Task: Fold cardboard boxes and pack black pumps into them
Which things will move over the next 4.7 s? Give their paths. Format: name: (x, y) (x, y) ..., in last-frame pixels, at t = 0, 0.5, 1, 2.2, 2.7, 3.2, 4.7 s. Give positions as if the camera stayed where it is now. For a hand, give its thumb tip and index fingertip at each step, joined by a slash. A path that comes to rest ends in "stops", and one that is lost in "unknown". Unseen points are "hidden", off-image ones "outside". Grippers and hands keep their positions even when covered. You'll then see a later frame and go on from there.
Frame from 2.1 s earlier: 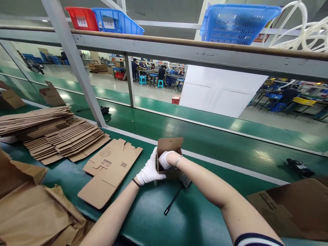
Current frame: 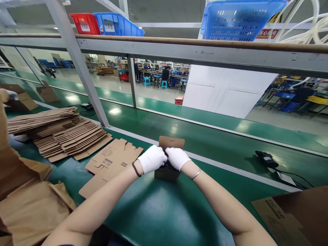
brown cardboard box: (169, 161) (172, 158) (169, 159) (183, 125) stops
black pump with cable: (167, 163) (171, 160) (185, 126) (185, 126) (185, 126) (185, 126) hidden
brown cardboard box: (111, 166) (111, 166) (116, 169) (167, 161) (180, 166) (171, 170) (158, 144)
left hand: (163, 161)/(162, 163) (163, 159)/(162, 163) (122, 145)/(116, 139) (154, 148)/(169, 148) (167, 149)/(164, 147) unknown
right hand: (167, 157)/(168, 155) (170, 163)/(167, 163) (172, 170)/(171, 167) (184, 145)/(181, 144) (200, 152)/(190, 156) (189, 161)/(175, 145) (199, 143)/(193, 137)

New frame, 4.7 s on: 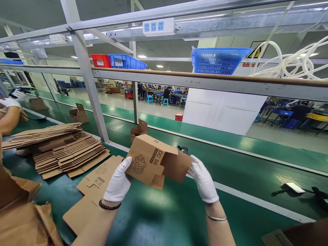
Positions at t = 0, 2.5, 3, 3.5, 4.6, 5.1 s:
brown cardboard box: (154, 161) (155, 176) stops
black pump with cable: hidden (258, 176) (249, 176) (231, 182) (187, 193) (194, 233)
right hand: (193, 162)/(189, 155) (244, 178)/(250, 180) (245, 173)/(250, 172) (233, 182)/(229, 188) (215, 216)/(219, 221) (190, 196)/(198, 200)

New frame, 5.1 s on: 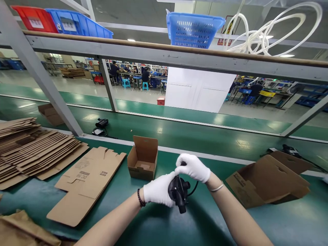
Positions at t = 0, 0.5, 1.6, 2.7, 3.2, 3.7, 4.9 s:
brown cardboard box: (142, 159) (142, 159) (155, 155) (155, 155) (154, 155) (155, 153) (160, 157)
black pump with cable: (179, 191) (165, 167) (151, 160) (160, 162) (158, 162) (159, 155) (158, 158)
left hand: (178, 205)/(181, 182) (159, 179)/(148, 152) (152, 171)/(142, 145) (150, 171)/(153, 165) (154, 170)/(157, 164) (154, 171)/(156, 166) (147, 149)/(151, 141)
right hand: (174, 167)/(181, 168) (165, 172)/(164, 153) (147, 165)/(147, 161) (199, 170)/(193, 163) (153, 162)/(146, 152) (155, 155)/(148, 151) (165, 152)/(165, 150)

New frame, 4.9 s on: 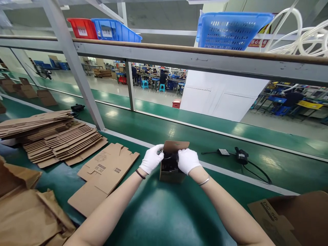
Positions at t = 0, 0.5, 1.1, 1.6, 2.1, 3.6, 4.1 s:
brown cardboard box: (173, 163) (174, 159) (173, 153) (171, 149) (114, 107) stops
black pump with cable: (171, 163) (170, 160) (167, 157) (165, 151) (144, 123) hidden hidden
brown cardboard box: (104, 176) (104, 176) (104, 176) (104, 176) (104, 176) (176, 181) (179, 180)
left hand: (161, 153)/(166, 145) (165, 163)/(164, 163) (167, 162)/(168, 166) (164, 156)/(165, 156) (132, 131)/(129, 127) (163, 170)/(163, 157) (165, 164)/(172, 154)
right hand: (179, 159)/(180, 156) (175, 159)/(175, 156) (167, 153)/(168, 153) (171, 154)/(166, 153) (197, 180)/(189, 179) (194, 158)/(189, 151) (187, 166)/(184, 156)

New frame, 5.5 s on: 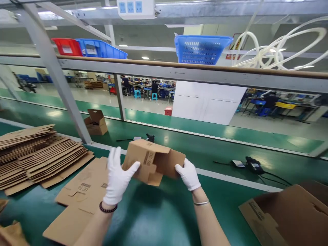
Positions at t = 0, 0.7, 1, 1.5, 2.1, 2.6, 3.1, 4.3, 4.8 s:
brown cardboard box: (153, 163) (142, 168) (140, 168) (140, 168) (140, 168) (140, 168) (140, 168) (140, 169) (160, 176)
black pump with cable: (254, 165) (254, 165) (236, 158) (221, 145) (134, 198) (154, 241) (143, 221) (127, 182) (151, 182)
left hand: (140, 160)/(127, 147) (130, 162)/(125, 156) unknown
right hand: (175, 165)/(174, 161) (191, 149)/(198, 148) (228, 158)/(236, 158) (215, 148)/(212, 149) (186, 191)/(185, 189) (167, 224)/(174, 208) (150, 208)/(152, 198) (159, 178)/(159, 155) (153, 187)/(151, 180)

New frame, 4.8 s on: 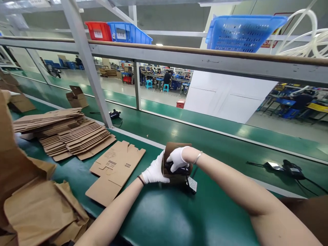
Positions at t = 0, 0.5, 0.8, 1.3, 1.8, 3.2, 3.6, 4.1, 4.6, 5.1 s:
brown cardboard box: (177, 163) (177, 162) (179, 159) (176, 163) (175, 162) (181, 163) (171, 152) (166, 126) (166, 122) (166, 122)
black pump with cable: (177, 167) (176, 167) (190, 175) (188, 172) (186, 183) hidden (167, 124) stops
brown cardboard box: (115, 171) (115, 171) (115, 171) (115, 171) (115, 171) (115, 171) (120, 171) (122, 166) (174, 172) (186, 179)
left hand: (169, 180)/(167, 149) (167, 179)/(164, 149) (173, 180)/(183, 165) (178, 180)/(176, 173) (180, 179)/(179, 176) (162, 172)/(164, 172) (128, 146)/(115, 144) (128, 138)/(116, 134) (166, 154)/(172, 147) (167, 158)/(162, 157)
right hand: (172, 172)/(169, 166) (171, 164)/(173, 164) (198, 190)/(189, 182) (216, 173)/(218, 171) (185, 178)/(177, 170) (171, 168)/(171, 168) (177, 163)/(175, 161) (160, 143)/(162, 132) (185, 151)/(183, 143) (201, 155)/(193, 148)

